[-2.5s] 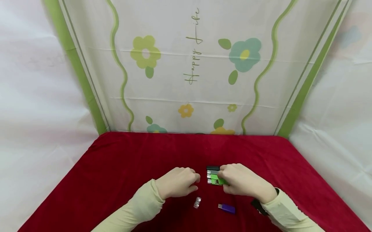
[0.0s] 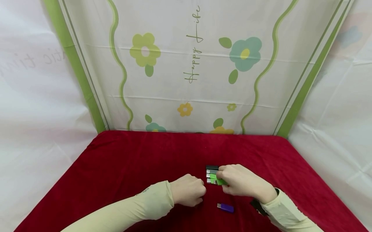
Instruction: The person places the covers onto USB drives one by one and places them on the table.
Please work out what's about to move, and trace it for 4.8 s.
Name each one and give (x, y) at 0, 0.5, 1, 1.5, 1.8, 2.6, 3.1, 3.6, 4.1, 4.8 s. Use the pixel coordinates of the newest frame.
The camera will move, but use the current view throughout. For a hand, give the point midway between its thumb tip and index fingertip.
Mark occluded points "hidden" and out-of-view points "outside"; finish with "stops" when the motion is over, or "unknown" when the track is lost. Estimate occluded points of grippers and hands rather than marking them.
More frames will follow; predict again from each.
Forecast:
green USB drive: (221, 182) (221, 182) (222, 181) (223, 176) (224, 176) (224, 175) (224, 174) (221, 175) (220, 177) (218, 178)
left hand: (198, 201) (201, 201) (202, 191) (200, 178) (200, 179) (199, 179) (201, 182) (202, 181) (203, 183) (204, 184)

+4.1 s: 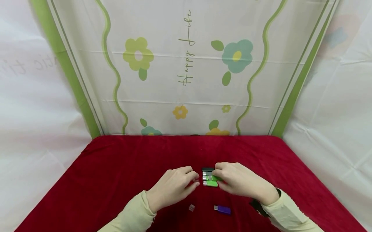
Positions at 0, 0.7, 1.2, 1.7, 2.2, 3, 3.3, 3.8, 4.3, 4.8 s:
green USB drive: (215, 179) (212, 180) (210, 180) (209, 182) stops
right hand: (219, 183) (215, 184) (212, 185) stops

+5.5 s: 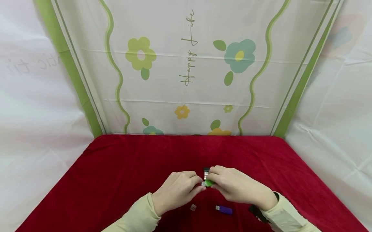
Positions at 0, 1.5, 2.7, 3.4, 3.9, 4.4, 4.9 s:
purple USB drive: (224, 209) (224, 209) (224, 209) (224, 209) (221, 209) (222, 210) (223, 197)
left hand: (202, 190) (199, 191) (198, 192) (198, 193) (198, 194) (198, 194) (193, 195)
right hand: (212, 188) (215, 191) (220, 201) (225, 215) (226, 215) (226, 211) (227, 201)

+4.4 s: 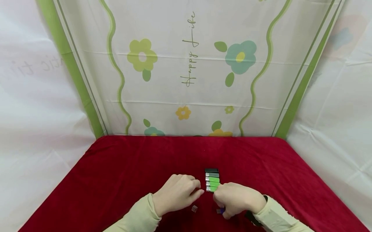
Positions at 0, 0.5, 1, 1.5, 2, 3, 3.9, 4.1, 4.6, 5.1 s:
purple USB drive: (223, 211) (225, 198) (227, 189) (227, 189) (227, 188) (228, 187) (227, 178) (224, 175) (219, 175) (220, 174)
clear USB cap: (194, 209) (194, 209) (194, 209) (195, 208) (194, 207) hidden (201, 183) (201, 178) (200, 174) (201, 171)
left hand: (199, 195) (195, 195) (196, 207) (193, 212) (192, 213) (190, 214) (201, 188) (201, 182) (202, 177) (202, 174)
right hand: (228, 212) (228, 202) (232, 193) (231, 192) (229, 191) (231, 191) (229, 182) (223, 179) (219, 180) (219, 178)

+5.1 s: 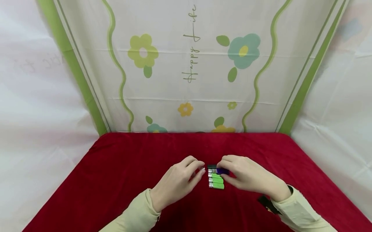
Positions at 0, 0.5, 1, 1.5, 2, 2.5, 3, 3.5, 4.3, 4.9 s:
purple USB drive: (221, 171) (218, 170) (216, 172) (215, 174) (214, 175) (214, 176) stops
clear USB cap: (203, 169) (203, 171) (205, 174) (207, 174) (207, 176) stops
left hand: (204, 172) (205, 175) (206, 178) (207, 179) (207, 181) stops
right hand: (221, 175) (219, 175) (217, 177) (216, 178) (216, 179) stops

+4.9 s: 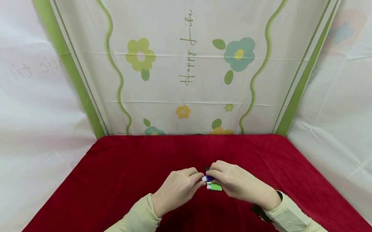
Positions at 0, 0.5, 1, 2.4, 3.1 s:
purple USB drive: (210, 179) (211, 182) (212, 181) (213, 190) (214, 192)
clear USB cap: (204, 179) (205, 183) (206, 182) (208, 190) (209, 191)
left hand: (204, 184) (205, 187) (201, 185) (192, 186) (191, 189)
right hand: (211, 181) (213, 186) (216, 186) (219, 195) (219, 196)

